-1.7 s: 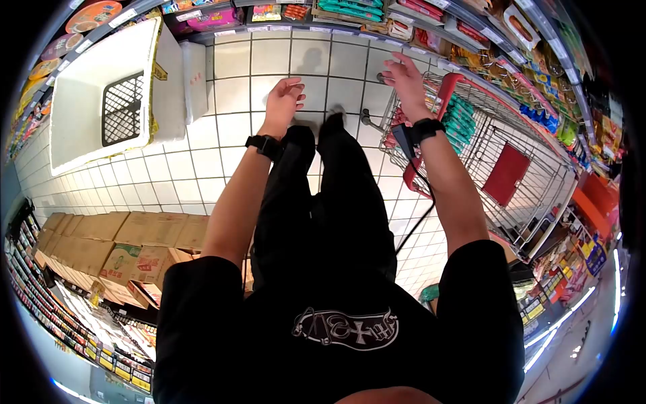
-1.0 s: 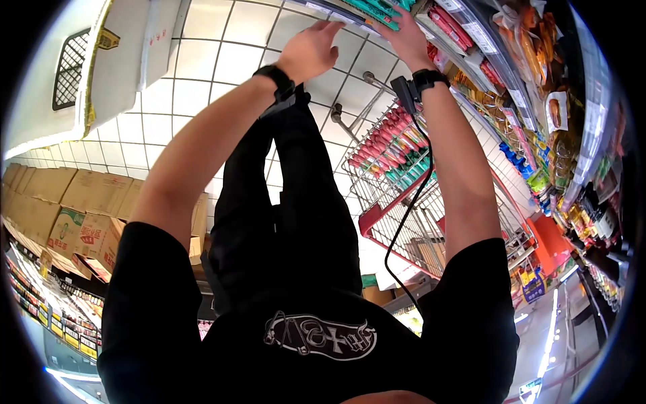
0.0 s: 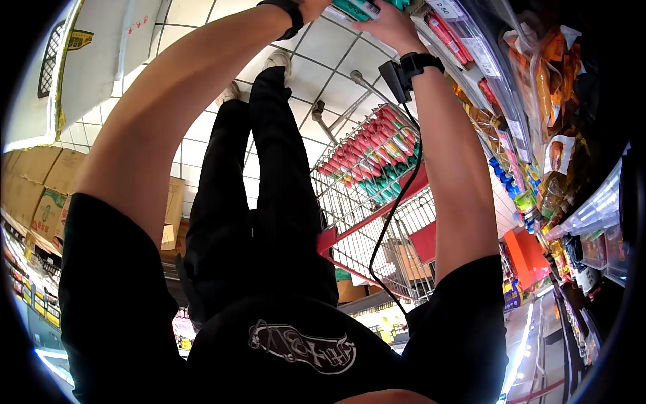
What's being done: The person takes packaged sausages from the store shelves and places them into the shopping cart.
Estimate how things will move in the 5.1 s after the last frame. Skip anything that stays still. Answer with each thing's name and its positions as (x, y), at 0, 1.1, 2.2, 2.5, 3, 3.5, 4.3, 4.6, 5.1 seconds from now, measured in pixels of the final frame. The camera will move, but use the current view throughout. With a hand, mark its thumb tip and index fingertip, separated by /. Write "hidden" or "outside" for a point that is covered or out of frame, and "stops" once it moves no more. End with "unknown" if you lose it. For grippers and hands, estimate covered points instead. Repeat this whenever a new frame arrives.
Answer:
bunch of green packaged sausages: (355, 7) (370, 25) (186, 397) (176, 382) (154, 281) (188, 250) hidden hidden hidden
single green packaged sausage: hidden hidden outside (205, 383) (374, 29) outside hidden hidden hidden
left hand: outside (328, 4)/outside outside/(154, 402) (125, 383)/(125, 373) (70, 281)/(84, 271) (85, 264)/(102, 241) unknown
right hand: (354, 21)/(371, 6) (373, 37)/(384, 20) (227, 403)/(228, 392) (246, 396)/(239, 362) (378, 50)/(374, 49) (358, 5)/(366, 3) (491, 296)/(507, 258) unknown

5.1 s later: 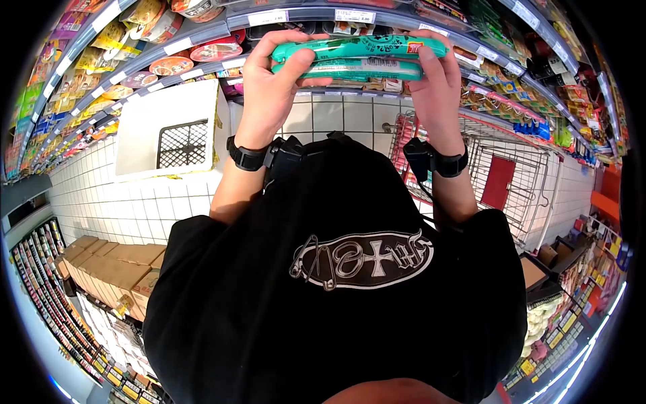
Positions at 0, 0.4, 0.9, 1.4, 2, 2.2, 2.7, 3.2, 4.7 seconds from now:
bunch of green packaged sausages: (355, 58) (372, 63) (358, 56) (342, 45) (341, 77) (342, 88) (346, 79) (339, 64) (343, 78)
left hand: (307, 46)/(307, 32) (326, 49)/(317, 23) (315, 36)/(315, 18) (293, 39)/(286, 21) (308, 55)/(298, 30) (336, 76)/(332, 37) (337, 72)/(327, 46) (293, 56)/(288, 38) (274, 52)/(303, 45)
right hand: (425, 46)/(412, 28) (432, 51)/(422, 35) (420, 52)/(410, 31) (397, 60)/(420, 18) (450, 44)/(461, 23) (397, 60)/(403, 36) (362, 70)/(361, 55) (389, 83)/(401, 40) (398, 66)/(388, 53)

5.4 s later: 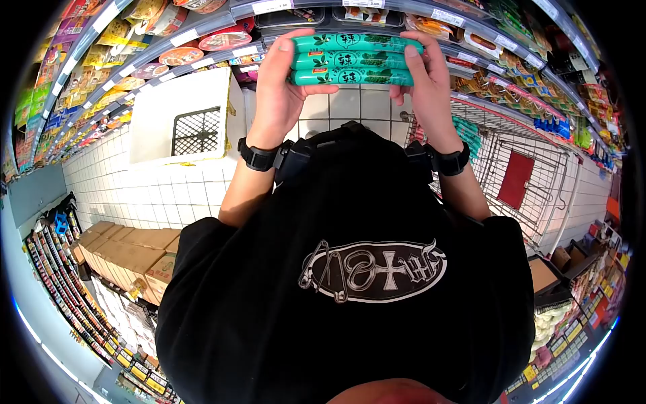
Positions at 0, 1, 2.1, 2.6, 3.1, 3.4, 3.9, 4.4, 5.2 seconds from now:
bunch of green packaged sausages: (353, 60) (363, 71) (354, 59) (360, 56) (348, 47) (339, 41) (342, 42) (334, 42) (338, 37)
left hand: (280, 37)/(314, 31) (302, 46)/(313, 44) (291, 36)/(311, 30) (305, 31)/(321, 28) (300, 29)/(303, 24) (267, 19)/(291, 21) (275, 19)/(298, 18) (266, 23)/(286, 21) (259, 19)/(286, 18)
right hand: (411, 47)/(399, 33) (425, 60)/(410, 48) (424, 41)/(407, 31) (431, 39)/(416, 32) (422, 27)/(407, 18) (407, 21)/(392, 10) (412, 23)/(396, 14) (391, 34)/outside (395, 36)/(406, 8)

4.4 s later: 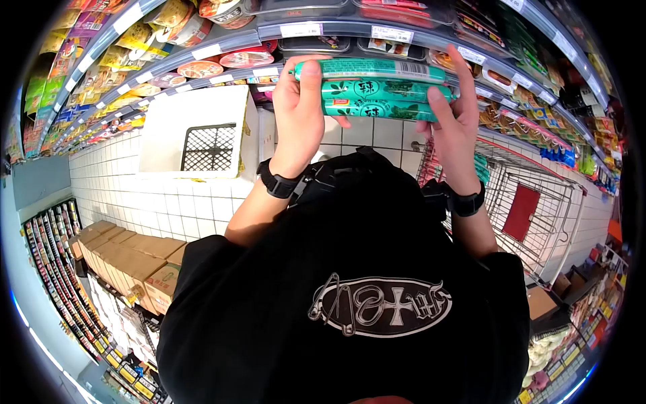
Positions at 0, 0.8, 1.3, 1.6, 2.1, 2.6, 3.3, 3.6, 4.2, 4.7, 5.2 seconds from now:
bunch of green packaged sausages: (376, 89) (381, 85) (387, 91) (381, 92) (382, 88) (379, 92) (404, 74) (408, 76) (382, 80) (346, 85) (333, 95)
left hand: (311, 59)/(328, 58) (304, 55)/(329, 55) (328, 54)/(347, 62) (312, 59)/(335, 61) (308, 60)/(338, 66) (307, 62)/(336, 68) (317, 34)/(349, 45) (332, 33)/(357, 45) (298, 55)/(330, 55) (261, 76)/(291, 73) (252, 86)/(285, 87)
right hand: (432, 87)/(448, 50) (435, 89)/(447, 58) (452, 83)/(458, 57) (445, 79)/(442, 55) (454, 71)/(435, 54) (442, 74)/(438, 59) (455, 94)/(485, 53) (466, 93)/(483, 54) (441, 94)/(459, 51) (411, 94)/(429, 46) (396, 96)/(412, 45)

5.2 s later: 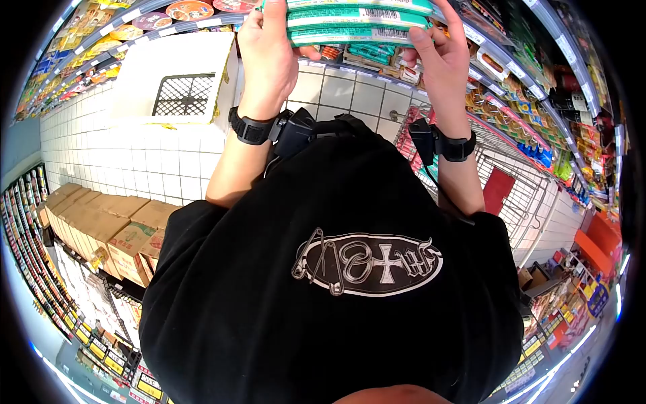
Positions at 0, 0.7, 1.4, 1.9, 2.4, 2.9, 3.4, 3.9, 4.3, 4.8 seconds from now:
bunch of green packaged sausages: (350, 18) (418, 43) (475, 68) (455, 44) (423, 30) (424, 30) (421, 29) (408, 26) (392, 17) (386, 13)
left hand: outside/(301, 3) (375, 6)/(382, 6) (452, 28)/(456, 28) (421, 5)/(419, 8) outside/(388, 3) outside outside (382, 10)/outside (359, 5)/outside outside
right hand: (412, 32)/outside (470, 47)/(469, 40) (515, 86)/(513, 78) (498, 55)/(491, 46) (476, 37)/(462, 27) (482, 38)/(469, 18) (485, 42)/(463, 23) (481, 38)/(461, 21) (475, 24)/(450, 8) (456, 16)/(441, 2)

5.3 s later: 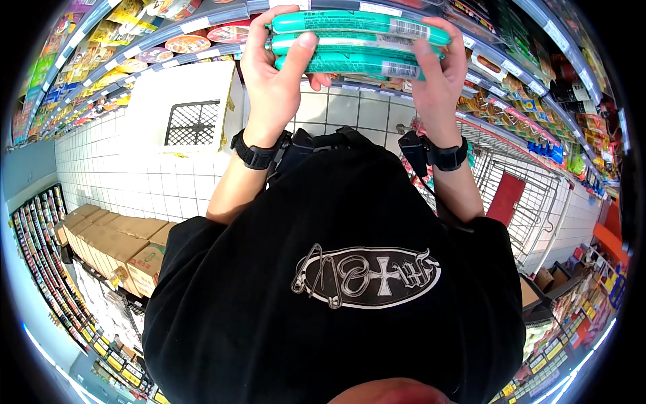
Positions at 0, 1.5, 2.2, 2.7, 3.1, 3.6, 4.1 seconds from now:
bunch of green packaged sausages: (356, 43) (393, 64) (406, 54) (413, 51) (406, 50) (395, 48) (372, 33)
left hand: (299, 29)/(297, 9) (355, 47)/(344, 24) (370, 37)/(360, 14) (358, 16)/(368, 9) (348, 17)/(356, 11) (338, 22)/(339, 14) (292, 9)/(299, 3)
right hand: (425, 45)/(425, 22) (450, 62)/(448, 48) (469, 55)/(462, 44) (476, 54)/(469, 44) (472, 54)/(463, 42) (463, 52)/(452, 35) (429, 50)/(452, 17)

